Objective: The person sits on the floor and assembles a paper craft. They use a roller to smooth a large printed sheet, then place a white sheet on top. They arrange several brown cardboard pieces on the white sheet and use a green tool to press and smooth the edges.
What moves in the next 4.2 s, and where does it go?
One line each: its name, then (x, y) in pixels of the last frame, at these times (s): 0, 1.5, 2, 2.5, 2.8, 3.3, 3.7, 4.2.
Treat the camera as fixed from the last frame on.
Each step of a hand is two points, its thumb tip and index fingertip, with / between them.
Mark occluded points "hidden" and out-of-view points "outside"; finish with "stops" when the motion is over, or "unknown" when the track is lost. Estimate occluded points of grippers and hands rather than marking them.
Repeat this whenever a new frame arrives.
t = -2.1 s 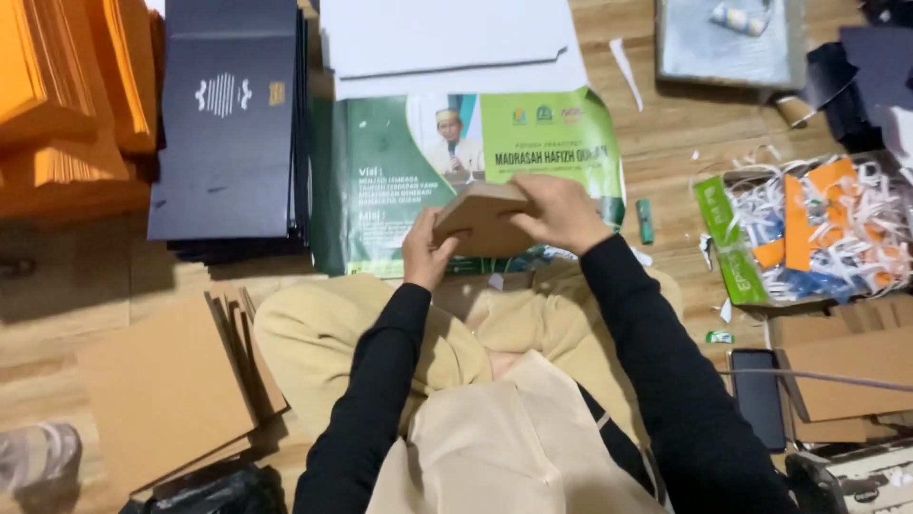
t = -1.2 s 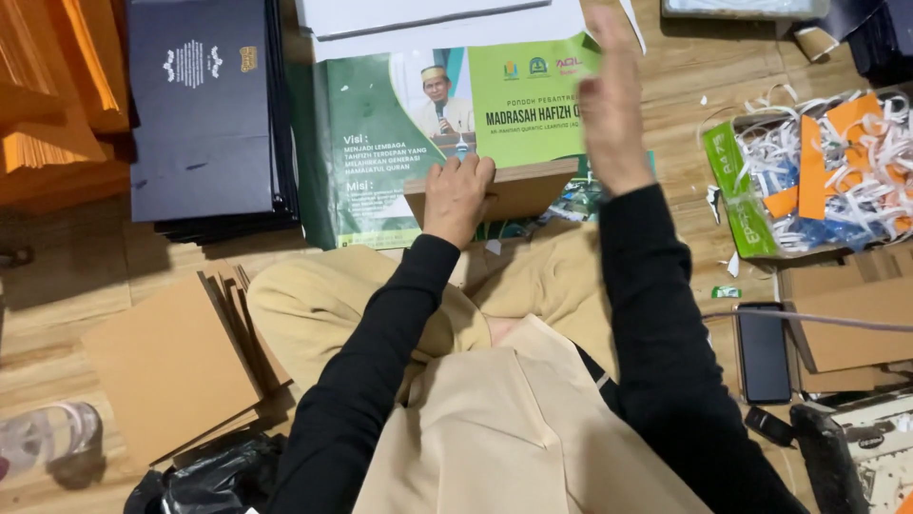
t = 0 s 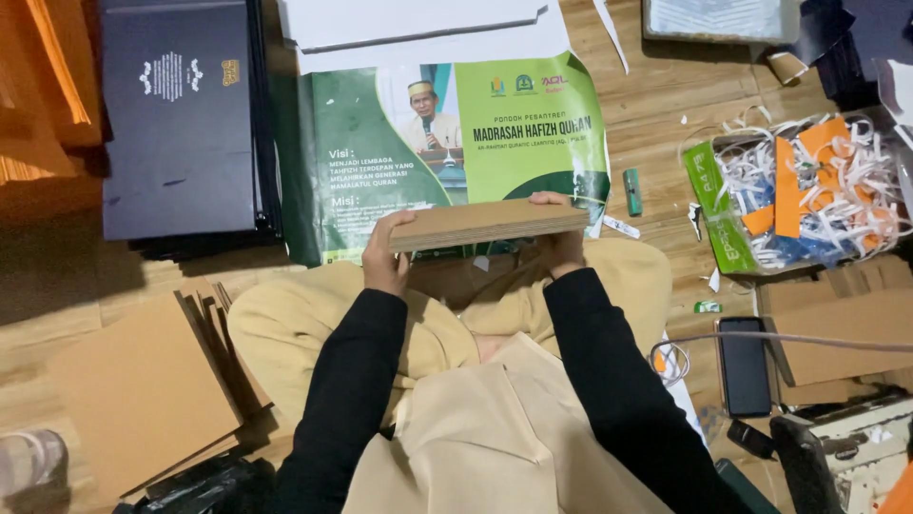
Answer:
gray glue tray: (720, 14) (720, 14) (720, 14) (720, 14) (720, 14) (720, 14) outside outside
right hand: (530, 209)/(537, 199) (356, 189)/(342, 145) (706, 92)/(706, 86) (694, 110)/(698, 110) (663, 56)/(658, 63) (672, 18)/(673, 27) (654, 48)/(660, 53) (575, 38)/(579, 36)

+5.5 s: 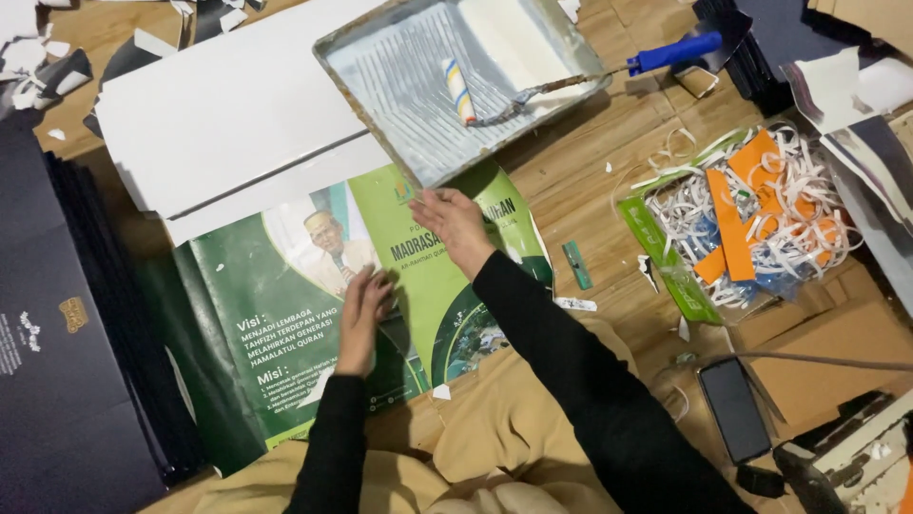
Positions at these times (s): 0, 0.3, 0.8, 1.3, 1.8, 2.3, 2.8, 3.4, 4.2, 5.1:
gray glue tray: (459, 74) (460, 82) (480, 71) (573, 66) (579, 52) stops
paint roller with blue handle: (573, 81) (573, 81) (581, 94) (693, 61) (694, 81) (673, 135) (650, 197) (582, 154) (336, 98) (343, 90)
left hand: (369, 287)/(368, 266) (414, 189)/(383, 173) (409, 165)/(392, 133) (475, 122)/(453, 92) (463, 287)/(455, 254) (357, 383)/(341, 357) (392, 381)/(372, 351) (407, 376)/(390, 346) (402, 378)/(386, 344) (397, 377)/(382, 346)
right hand: (428, 195)/(433, 195) (505, 166)/(497, 155) (684, 88)/(683, 72) (806, 123)/(812, 70) (736, 139)/(750, 97) (724, 191)/(729, 143) (713, 250)/(710, 202) (634, 219)/(636, 169) (404, 163)/(388, 120) (406, 147)/(387, 103)

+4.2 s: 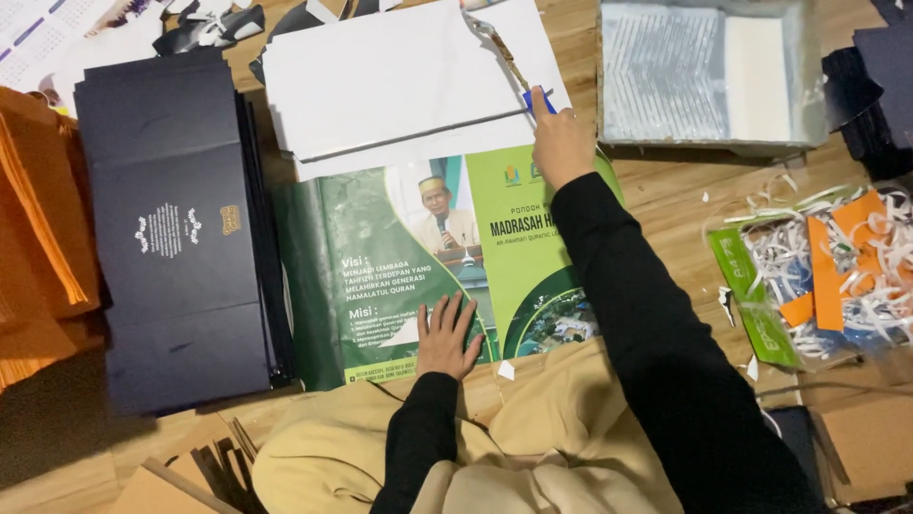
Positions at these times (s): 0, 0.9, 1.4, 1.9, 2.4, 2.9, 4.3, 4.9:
paint roller with blue handle: (511, 64) (513, 61) (552, 176) (533, 92) (548, 173) (482, 114) (535, 132) (370, 77)
right hand: (539, 138)/(538, 96) (542, 125)/(536, 82) (582, 267)/(585, 226) (558, 175)/(560, 134) (577, 269)/(579, 224) (526, 192)/(518, 152) (599, 206)/(590, 156) (471, 72)/(469, 64)

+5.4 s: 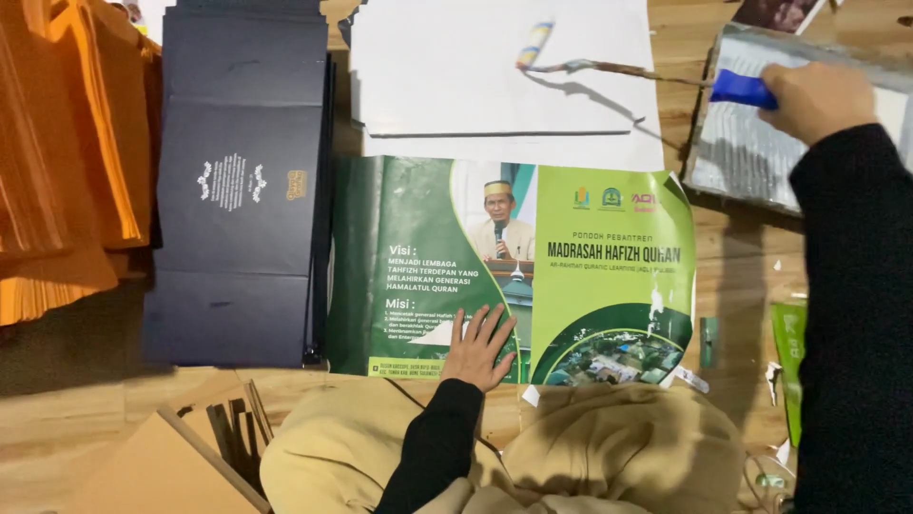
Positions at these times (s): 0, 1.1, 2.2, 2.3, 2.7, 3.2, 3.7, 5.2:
paint roller with blue handle: (649, 74) (710, 103) (496, 118) (519, 119) (530, 129) (671, 123) (568, 111) (700, 89)
right hand: (760, 109)/(778, 87) (833, 128)/(854, 115) (611, 104)/(622, 107) (631, 106)/(647, 115) (657, 119)/(664, 127) (813, 117)/(837, 129) (700, 105)/(702, 109) (800, 161)/(798, 159)

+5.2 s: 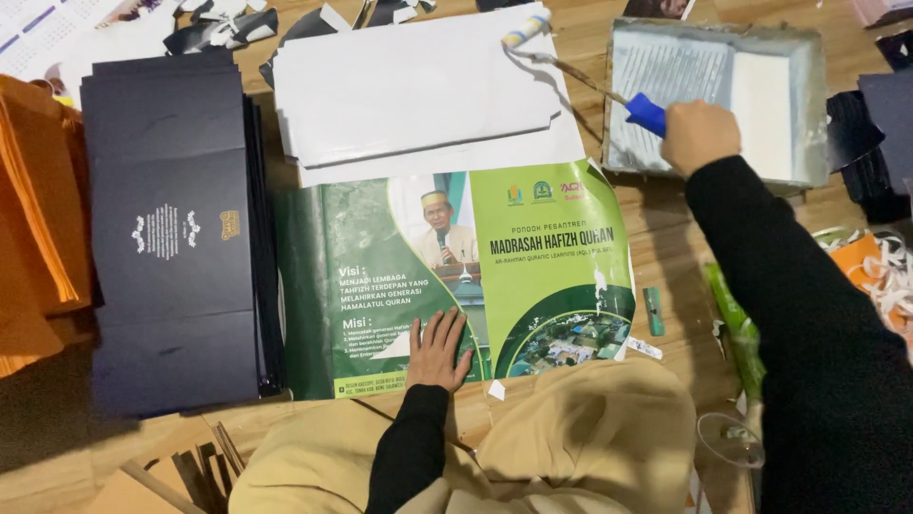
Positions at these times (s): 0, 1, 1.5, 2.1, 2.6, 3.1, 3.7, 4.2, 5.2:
paint roller with blue handle: (588, 81) (569, 104) (408, 85) (376, 99) (425, 132) (388, 142) (652, 135) (780, 133) (848, 80)
right hand: (684, 132)/(684, 131) (692, 111)/(701, 111) (517, 74)/(518, 71) (489, 79)/(490, 87) (538, 100)/(552, 111) (505, 107)/(513, 119) (787, 143)/(799, 140) (833, 203)/(880, 222) (897, 121)/outside

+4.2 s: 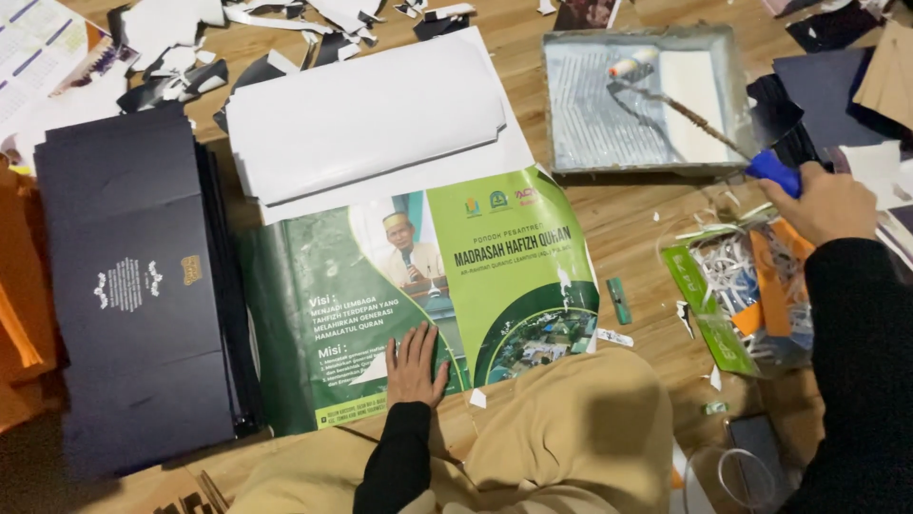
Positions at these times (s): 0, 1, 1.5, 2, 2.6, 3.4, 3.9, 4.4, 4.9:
paint roller with blue handle: (699, 124) (757, 69) (692, 67) (692, 67) (692, 67) (692, 67) (692, 67) (692, 67) hidden
white paper sheet: (365, 123) (365, 123) (365, 123) (370, 118) (381, 160) (421, 256) (436, 298) (399, 157) (435, 297)
left hand: (446, 363)/(432, 328) (442, 359)/(430, 326) (442, 357)/(431, 323) (446, 359)/(430, 325) (448, 364)/(430, 334) (398, 314)/(418, 301) (304, 367)/(298, 367) (256, 221)/(249, 222) (351, 381)/(344, 386)
right hand: (762, 181)/(807, 194) (811, 99)/(867, 57) (742, 50)/(740, 27) (503, 106)/(505, 109) (524, 193)/(528, 195) (565, 302)/(570, 303) (588, 275)/(597, 278) (570, 157)/(574, 155) (585, 302)/(585, 298)

